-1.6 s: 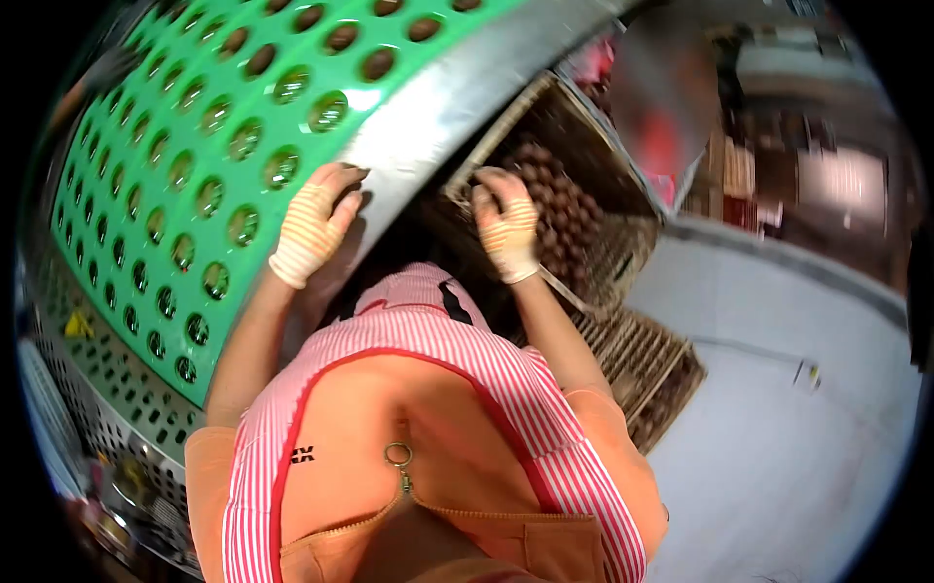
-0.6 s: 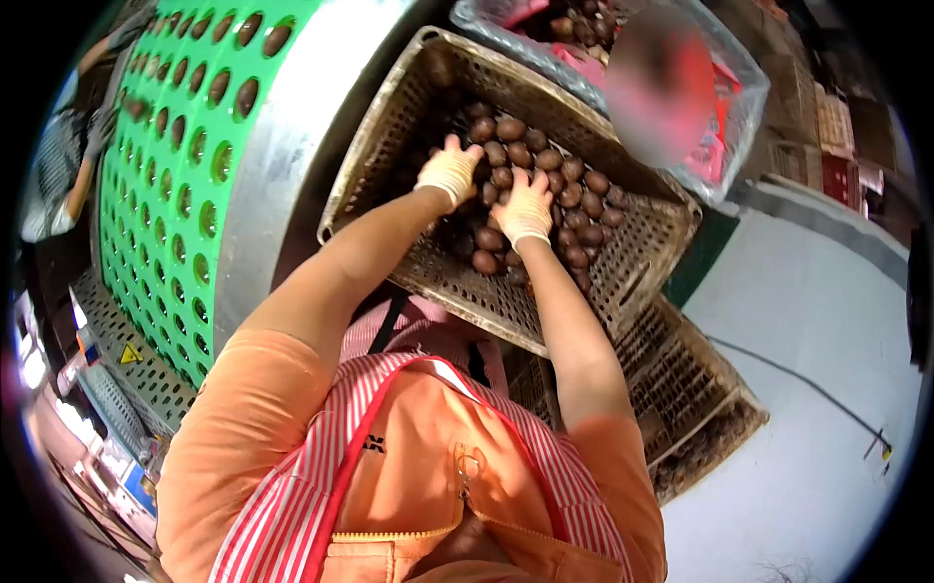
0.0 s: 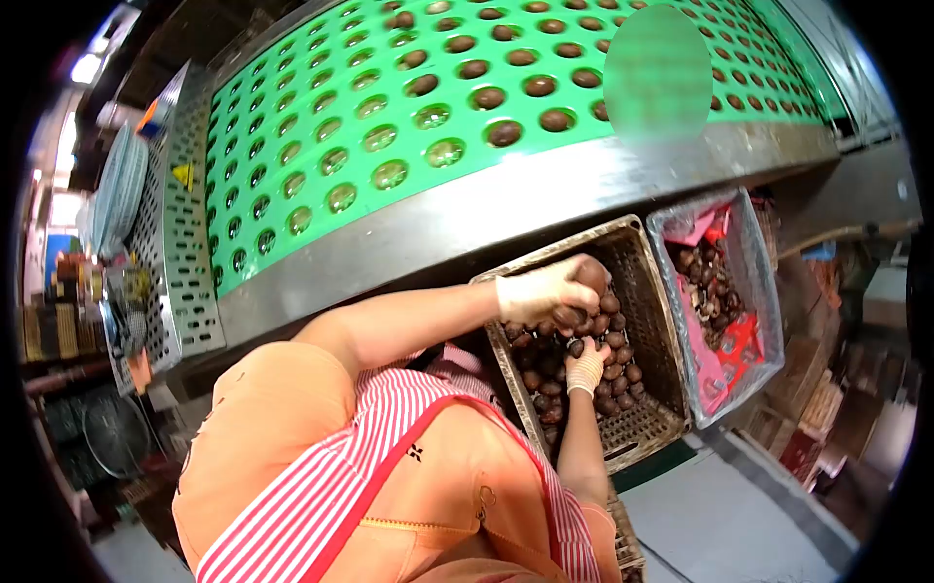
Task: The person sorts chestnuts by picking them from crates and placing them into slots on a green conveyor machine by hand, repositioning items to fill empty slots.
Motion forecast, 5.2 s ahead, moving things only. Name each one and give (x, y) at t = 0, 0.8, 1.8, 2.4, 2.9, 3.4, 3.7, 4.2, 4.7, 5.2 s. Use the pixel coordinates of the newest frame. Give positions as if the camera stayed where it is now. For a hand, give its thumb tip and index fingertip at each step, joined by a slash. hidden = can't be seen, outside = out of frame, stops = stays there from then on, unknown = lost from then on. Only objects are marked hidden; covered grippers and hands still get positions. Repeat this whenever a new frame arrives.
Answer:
first handful of brown chestnuts: (581, 291) (373, 169) hidden hidden hidden hidden hidden hidden hidden hidden
second handful of brown chestnuts: (584, 347) (440, 109) (410, 58) hidden hidden hidden hidden hidden hidden hidden
third handful of brown chestnuts: hidden hidden hidden hidden hidden hidden hidden (567, 323) (577, 341) (345, 197)
fourth handful of brown chestnuts: hidden hidden hidden hidden hidden hidden hidden (609, 360) (602, 357) (589, 297)
left hand: (596, 301)/(603, 281) (377, 182)/(377, 157) (385, 147)/(394, 140) (384, 90)/(389, 76) (529, 145)/(536, 139) (557, 349)/(575, 339) (563, 348)/(581, 334) (546, 332)/(569, 328) (561, 351)/(585, 340) (348, 199)/(369, 187)
right hand: (576, 344)/(593, 338) (430, 129)/(439, 100) (403, 69)/(397, 56) (411, 147)/(415, 123) (653, 383)/(663, 381) (624, 405)/(627, 402) (602, 377)/(624, 364) (587, 368)/(602, 350) (584, 360)/(597, 347) (580, 297)/(594, 274)

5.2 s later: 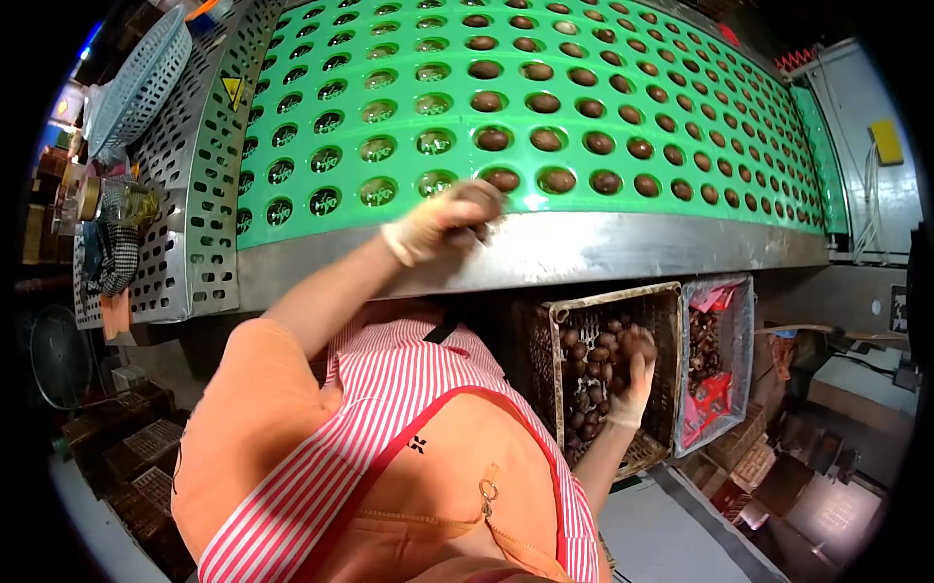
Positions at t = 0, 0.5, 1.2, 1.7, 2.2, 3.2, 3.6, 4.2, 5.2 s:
third handful of brown chestnuts: (473, 210) (354, 121) (375, 76) hidden hidden hidden hidden hidden hidden
fourth handful of brown chestnuts: (636, 348) (465, 104) (455, 64) (467, 95) hidden hidden hidden hidden hidden
fifth handful of brown chestnuts: hidden hidden hidden hidden hidden hidden (560, 353) (582, 382) (272, 160)
sixth handful of brown chestnuts: hidden hidden hidden hidden hidden (602, 388) (595, 390) (622, 410) (319, 145)
left hand: (484, 217)/(496, 207) (367, 128)/(367, 111) (380, 87)/(384, 77) (385, 159)/(388, 143) (405, 147)/(399, 123) (557, 355)/(567, 339) (548, 367)/(552, 342) (566, 395)/(573, 381) (281, 171)/(272, 148)
right hand: (635, 349)/(639, 329) (451, 136)/(440, 113) (448, 76)/(437, 60) (457, 101)/(466, 97) (678, 472)/(688, 482) (585, 386)/(605, 379) (580, 388)/(600, 380) (645, 403)/(630, 389) (321, 168)/(314, 142)

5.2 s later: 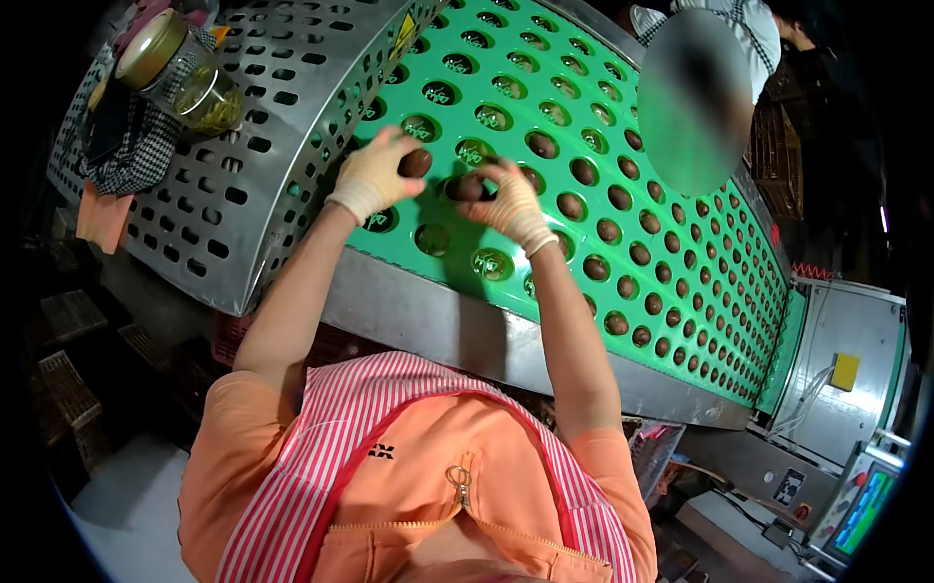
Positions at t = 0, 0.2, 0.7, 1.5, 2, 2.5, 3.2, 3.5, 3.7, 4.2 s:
fifth handful of brown chestnuts: (412, 162) (425, 132) hidden hidden hidden hidden hidden hidden hidden hidden
sixth handful of brown chestnuts: (473, 188) (491, 157) (512, 112) hidden hidden hidden hidden hidden hidden hidden
seventh handful of brown chestnuts: hidden hidden hidden hidden hidden (575, 430) (570, 433) (618, 452) (584, 359) (477, 258)
eighth handful of brown chestnuts: hidden hidden hidden hidden hidden (548, 457) (541, 452) (547, 458) (573, 478) (600, 335)
left hand: (417, 185)/(416, 146) (420, 144)/(428, 118) (447, 99)/(459, 79) (455, 188)/(460, 152) (607, 408)/(617, 397) (559, 430)/(571, 441) (564, 445)/(571, 434) (604, 465)/(624, 449) (572, 384)/(600, 354) (461, 271)/(488, 250)
right hand: (463, 215)/(467, 178) (490, 179)/(494, 136) (498, 132)/(494, 107) (535, 342)/(545, 329) (549, 473)/(551, 473) (540, 451)/(549, 450) (530, 450)/(547, 446) (545, 454)/(552, 451) (589, 478)/(582, 466) (576, 345)/(603, 322)

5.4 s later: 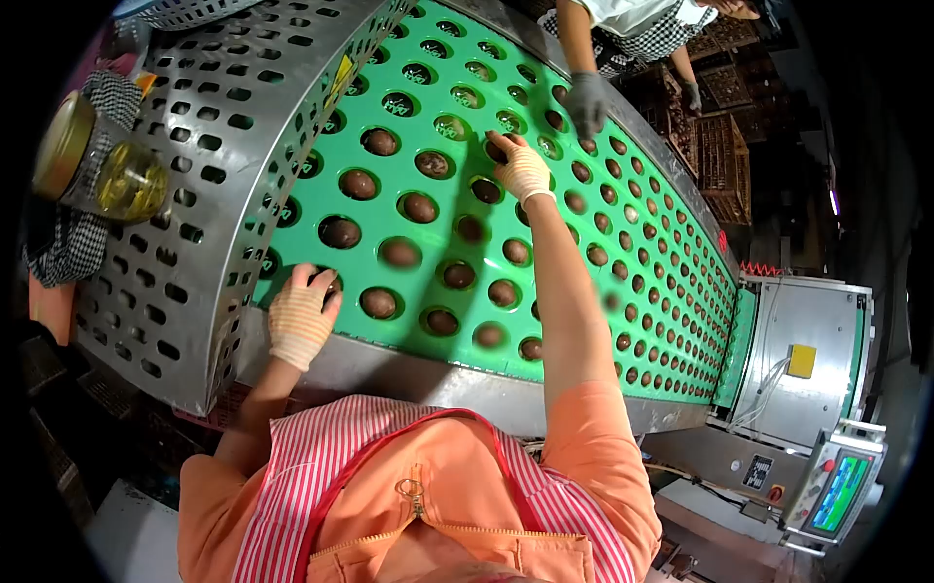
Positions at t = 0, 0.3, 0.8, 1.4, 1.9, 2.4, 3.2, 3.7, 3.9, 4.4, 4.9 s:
ninth handful of brown chestnuts: hidden hidden hidden hidden hidden hidden hidden (517, 439) (522, 441) (521, 440) (580, 457)
tenth handful of brown chestnuts: hidden hidden hidden hidden hidden hidden hidden (515, 495) (513, 496) (508, 493) (561, 509)
left hand: (336, 298)/(329, 274) (338, 294)/(333, 272) (350, 290)/(345, 258) (523, 418)/(546, 400) (524, 415)/(546, 396) (524, 415)/(543, 395) (507, 446)/(515, 444) (512, 453)/(522, 437) (535, 450)/(527, 424) (520, 453)/(527, 435) (596, 457)/(592, 442)
right hand: (504, 167)/(494, 134) (530, 167)/(532, 141) (488, 329)/(516, 300) (509, 507)/(518, 509) (486, 488)/(500, 494) (517, 491)/(524, 489) (511, 509)/(508, 510) (504, 492)/(518, 487) (500, 492)/(516, 486) (499, 493)/(512, 487) (576, 511)/(573, 494)

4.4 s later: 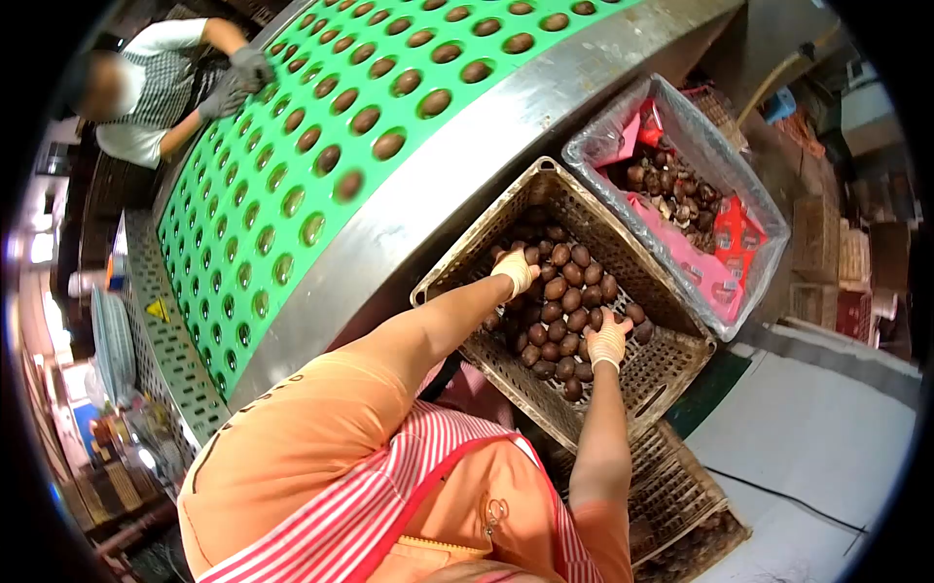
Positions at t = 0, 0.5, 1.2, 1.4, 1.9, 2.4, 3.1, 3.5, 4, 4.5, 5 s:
ninth handful of brown chestnuts: (522, 259) (355, 254) (256, 200) (261, 194) (252, 170) hidden hidden hidden hidden hidden hidden
tenth handful of brown chestnuts: (606, 321) (572, 303) (288, 146) (296, 142) hidden hidden hidden hidden hidden hidden hidden
eleventh handful of brown chestnuts: hidden hidden hidden hidden hidden hidden hidden (548, 254) (537, 253) (460, 260) (238, 334)
twelfth handful of brown chestnuts: hidden hidden hidden hidden hidden hidden hidden (587, 304) (579, 301) (581, 302) (270, 245)
left hand: (537, 272)/(527, 247) (340, 237)/(362, 219) (266, 210)/(255, 192) (258, 193)/(259, 182) (259, 180)/(256, 164) (276, 197)/(269, 178) (535, 291)/(553, 269) (533, 289)/(558, 273) (551, 269)/(546, 242) (470, 292)/(481, 237) (251, 344)/(238, 315)
right hand: (590, 332)/(603, 309) (582, 286)/(578, 261) (293, 167)/(282, 149) (298, 145)/(292, 137) (296, 137)/(289, 122) (294, 229)/(284, 206) (567, 304)/(590, 287) (566, 308)/(587, 295) (560, 310)/(578, 291) (574, 287)/(575, 277) (277, 270)/(263, 240)

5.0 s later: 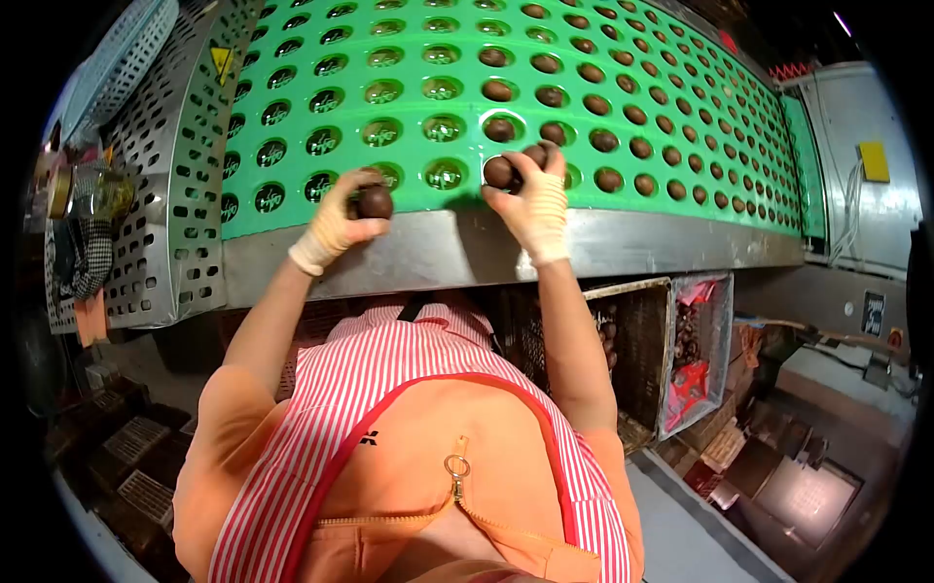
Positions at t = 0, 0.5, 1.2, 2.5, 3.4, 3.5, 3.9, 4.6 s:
eleventh handful of brown chestnuts: (369, 201) (323, 184) (463, 152) hidden (407, 98) (417, 52) hidden hidden
twelfth handful of brown chestnuts: (515, 168) (456, 165) (496, 195) (555, 257) (525, 198) (523, 193) (512, 174) hidden
left hand: (385, 229)/(386, 180) (337, 206)/(332, 165) (476, 191)/(496, 145) (550, 249)/(550, 236) (427, 107)/(418, 84) (431, 63)/(426, 37) (453, 76)/(451, 45) (607, 296)/(620, 276)
right hand: (493, 191)/(510, 154) (439, 177)/(450, 151) (502, 195)/(508, 175) (538, 267)/(558, 235) (499, 179)/(486, 159) (499, 172)/(496, 161) (518, 173)/(535, 160) (600, 379)/(614, 383)

